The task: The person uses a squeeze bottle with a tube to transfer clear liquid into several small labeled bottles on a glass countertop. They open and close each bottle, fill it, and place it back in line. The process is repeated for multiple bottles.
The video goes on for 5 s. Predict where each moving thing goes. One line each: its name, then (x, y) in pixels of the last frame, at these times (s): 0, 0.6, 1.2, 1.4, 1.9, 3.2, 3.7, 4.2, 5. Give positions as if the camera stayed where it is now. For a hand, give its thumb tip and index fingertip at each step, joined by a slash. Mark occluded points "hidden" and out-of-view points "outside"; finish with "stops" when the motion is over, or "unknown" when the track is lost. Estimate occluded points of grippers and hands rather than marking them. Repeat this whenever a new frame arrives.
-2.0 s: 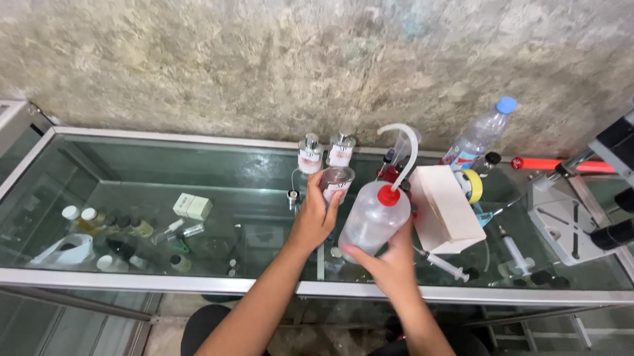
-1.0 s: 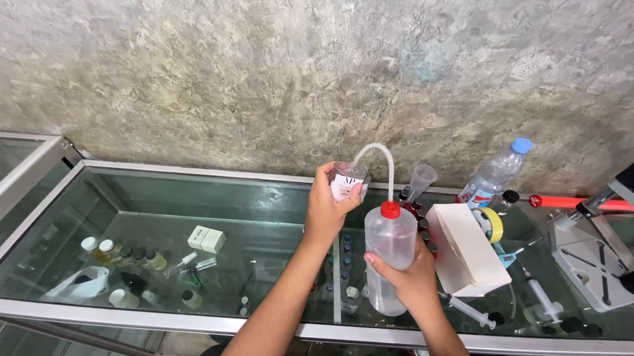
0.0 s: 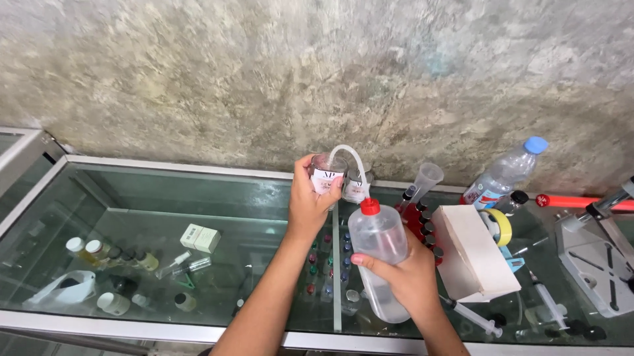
labeled glass perfume bottle: (327, 176) (324, 180) (322, 180) (321, 181) (323, 186) stops
left hand: (339, 180)/(319, 158) (341, 186)/(317, 162) (343, 186)/(312, 162) (342, 190)/(308, 170) (320, 189)/(335, 166) (322, 193)/(335, 175) (321, 193)/(333, 179) (325, 194)/(333, 173) (321, 193)/(334, 179)

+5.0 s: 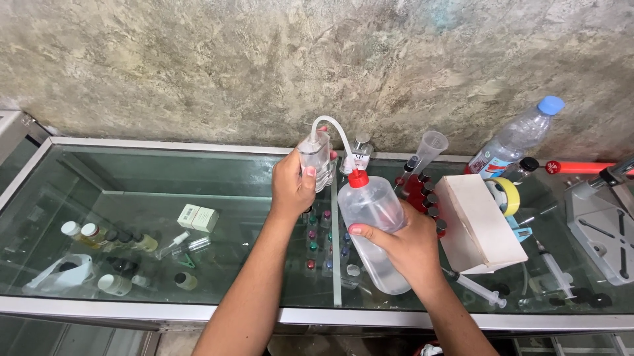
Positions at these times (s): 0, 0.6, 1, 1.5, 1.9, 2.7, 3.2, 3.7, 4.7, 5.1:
plastic squeeze bottle with red cap and tube: (373, 231) (375, 231) (375, 231) (376, 232) (377, 232) (377, 232) (385, 241) (415, 249) (421, 256) (470, 242)
labeled glass perfume bottle: (315, 162) (317, 163) (316, 163) (317, 163) (318, 162) (318, 162) (331, 163) (357, 169) (381, 179) (369, 202)
left hand: (314, 166)/(328, 150) (318, 168)/(327, 150) (318, 169)/(326, 140) (320, 171)/(324, 138) (320, 172)/(322, 138) (324, 174)/(324, 137) (333, 173)/(333, 138) (360, 178)/(371, 138) (392, 192)/(389, 149) (378, 218)/(363, 182)
right hand: (348, 225)/(376, 214) (349, 225)/(378, 212) (351, 226)/(377, 212) (349, 226)/(378, 212) (348, 227)/(379, 213) (348, 227)/(382, 210) (361, 239)/(387, 207) (393, 239)/(410, 227) (396, 251)/(428, 216) (452, 229)/(472, 210)

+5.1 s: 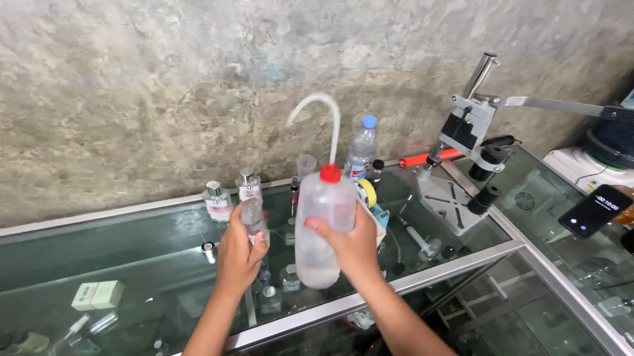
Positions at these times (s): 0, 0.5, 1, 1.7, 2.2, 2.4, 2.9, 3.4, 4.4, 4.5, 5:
plastic squeeze bottle with red cap and tube: (324, 227) (354, 101) (350, 97) (339, 116) (333, 139) (334, 145) (333, 157) stops
labeled glass perfume bottle: (255, 222) (267, 234) (271, 233) (273, 234) (273, 233) (272, 233) (273, 233) (267, 230) (274, 236) (273, 235) (271, 240)
silver spray cap with dip tube: (209, 251) (209, 251) (209, 251) (209, 251) (209, 251) (209, 251) (209, 251) (209, 251) (209, 251) (209, 251) (221, 244)
left hand: (262, 231)/(249, 207) (275, 243)/(264, 218) (277, 244)/(267, 218) (279, 246)/(268, 218) (280, 246)/(269, 218) (279, 245)/(268, 219) (280, 245)/(268, 219) (277, 240)/(260, 216) (261, 269)/(248, 259) (229, 265)/(220, 271) (227, 251)/(221, 242)
right hand: (310, 222)/(326, 204) (339, 90)/(360, 67) (337, 86)/(360, 68) (326, 107)/(347, 76) (321, 133)/(327, 102) (318, 141)/(329, 111) (322, 156)/(332, 125) (308, 195)/(331, 160) (271, 244)/(273, 228) (271, 243)/(272, 229) (268, 246)/(268, 233)

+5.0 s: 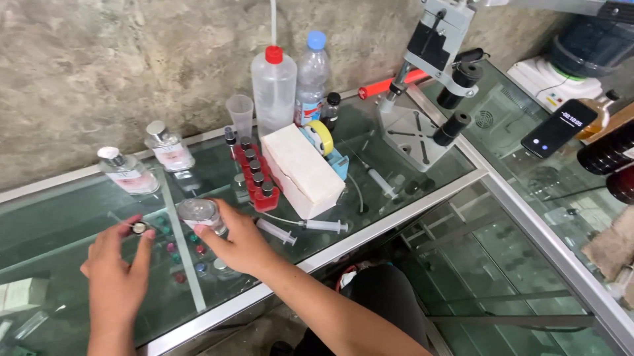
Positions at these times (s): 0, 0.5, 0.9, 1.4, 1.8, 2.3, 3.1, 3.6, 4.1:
labeled glass perfume bottle: (202, 218) (204, 218) (198, 224) (198, 223) (198, 220) (210, 223) (219, 229) stops
silver spray cap with dip tube: (140, 228) (120, 222) (100, 209) (115, 210) (132, 217) (198, 216) (188, 213) stops
left hand: (149, 237)/(140, 226) (133, 230)/(107, 212) (108, 218)/(108, 185) (123, 216)/(127, 185) (136, 222)/(146, 191) (202, 219)/(207, 193) (186, 207)/(202, 198) (198, 214)/(201, 196) (206, 215)/(199, 199)
right hand: (199, 228)/(198, 209) (201, 231)/(198, 211) (198, 234)/(198, 213) (196, 231)/(197, 210) (197, 230)/(196, 211) (207, 226)/(205, 200) (218, 225)/(214, 205) (216, 226)/(213, 208) (212, 226)/(211, 208)

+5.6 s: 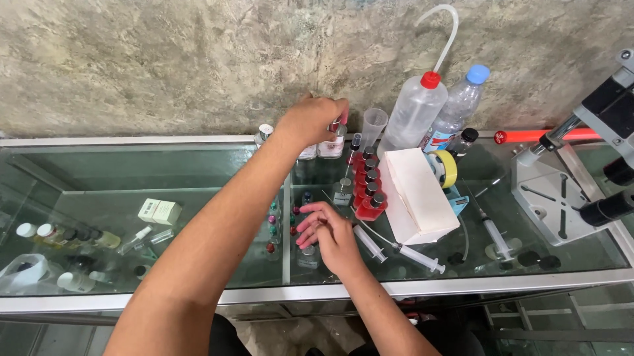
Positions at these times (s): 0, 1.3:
left hand: (331, 141)/(339, 116) (304, 215)/(306, 219)

